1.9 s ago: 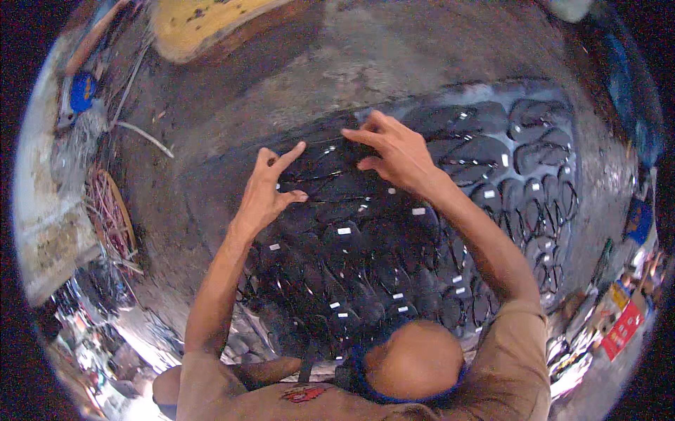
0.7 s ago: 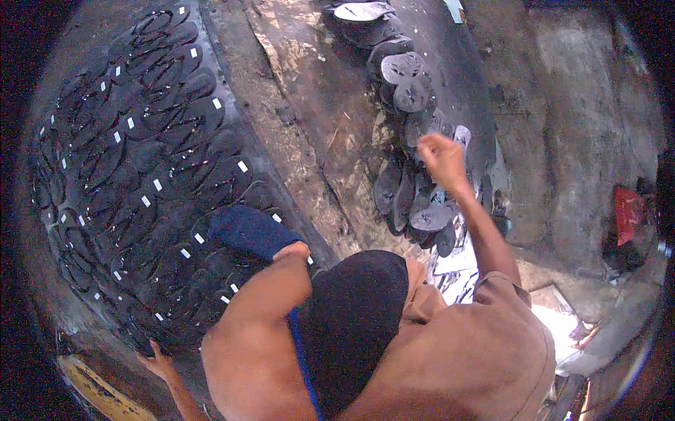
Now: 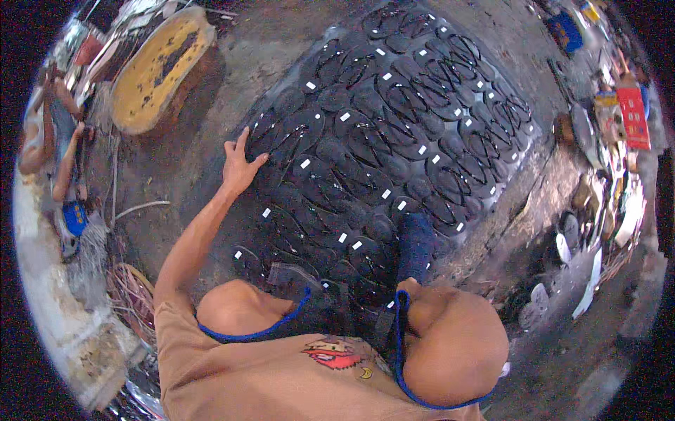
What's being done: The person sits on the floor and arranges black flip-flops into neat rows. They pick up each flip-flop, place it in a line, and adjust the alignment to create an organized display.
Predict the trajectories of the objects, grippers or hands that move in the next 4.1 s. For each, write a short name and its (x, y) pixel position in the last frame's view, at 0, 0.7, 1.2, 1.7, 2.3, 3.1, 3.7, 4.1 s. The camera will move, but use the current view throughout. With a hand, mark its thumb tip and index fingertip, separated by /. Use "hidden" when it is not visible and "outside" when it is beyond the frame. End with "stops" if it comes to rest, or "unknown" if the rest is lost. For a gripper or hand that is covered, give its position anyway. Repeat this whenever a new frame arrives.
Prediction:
black flip-flop: hidden (383, 150) (398, 156) (503, 252) (483, 287) (197, 199) (237, 235) (236, 234)
black flip-flop: hidden (412, 156) (425, 150) (511, 264) (470, 319) stops
left hand: (262, 158)/(246, 132) (253, 176)/(242, 148) (253, 176)/(241, 150) (248, 167)/(239, 145) (244, 172)/(236, 149) (192, 266)/(185, 258) (233, 253)/(227, 257) (234, 253)/(217, 248)
right hand: (476, 308)/(488, 301) (419, 210)/(439, 179) (434, 196)/(430, 173) (485, 289)/(489, 271) (464, 293)/(492, 284) (228, 156)/(231, 144) (264, 198)/(264, 187) (265, 200)/(251, 188)

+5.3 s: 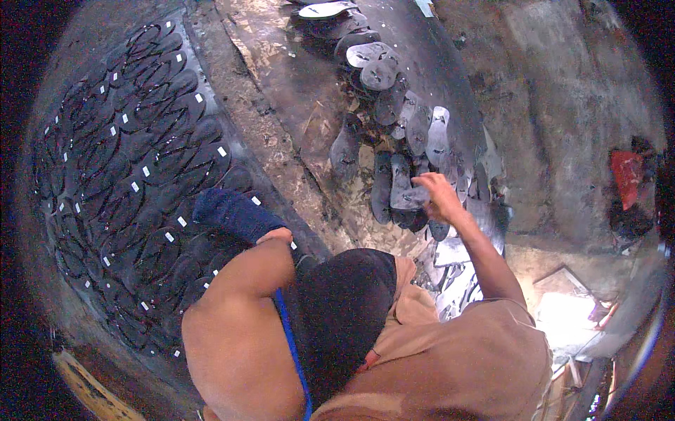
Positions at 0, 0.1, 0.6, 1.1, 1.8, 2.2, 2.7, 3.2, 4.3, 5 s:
black flip-flop with white sticker: (410, 197) (410, 197) (120, 148) outside (192, 378) (193, 373) (197, 388) (197, 388) hidden hidden
left hand: (203, 356)/(187, 356) (206, 354)/(190, 354) (204, 402)/(194, 403) outside (219, 387)/(221, 389) (219, 379)/(221, 387) (282, 398)/(281, 399) (470, 381)/(461, 375) outside unknown
right hand: (424, 193)/(418, 179) (420, 199)/(413, 187) (102, 101)/(89, 87) (156, 399)/(148, 391) (162, 350)/(150, 344) (161, 345)/(149, 342) (125, 330)/(116, 320) (370, 60)/(346, 49) unknown

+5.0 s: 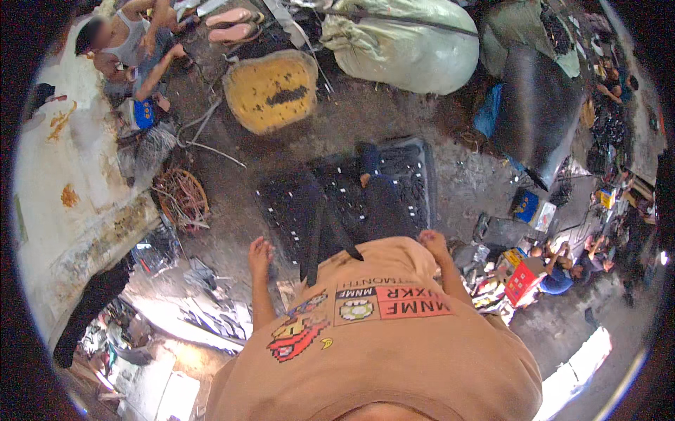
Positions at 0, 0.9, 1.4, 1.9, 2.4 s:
left hand: (267, 244)/(263, 239) (383, 246)/(375, 241) (378, 261)/(369, 259) (377, 283)/(370, 279) (409, 306)/(407, 303)
right hand: (424, 239)/(421, 239) (501, 184)/(500, 182) (489, 174)/(487, 172) (521, 156)/(522, 152) (505, 197)/(504, 194)

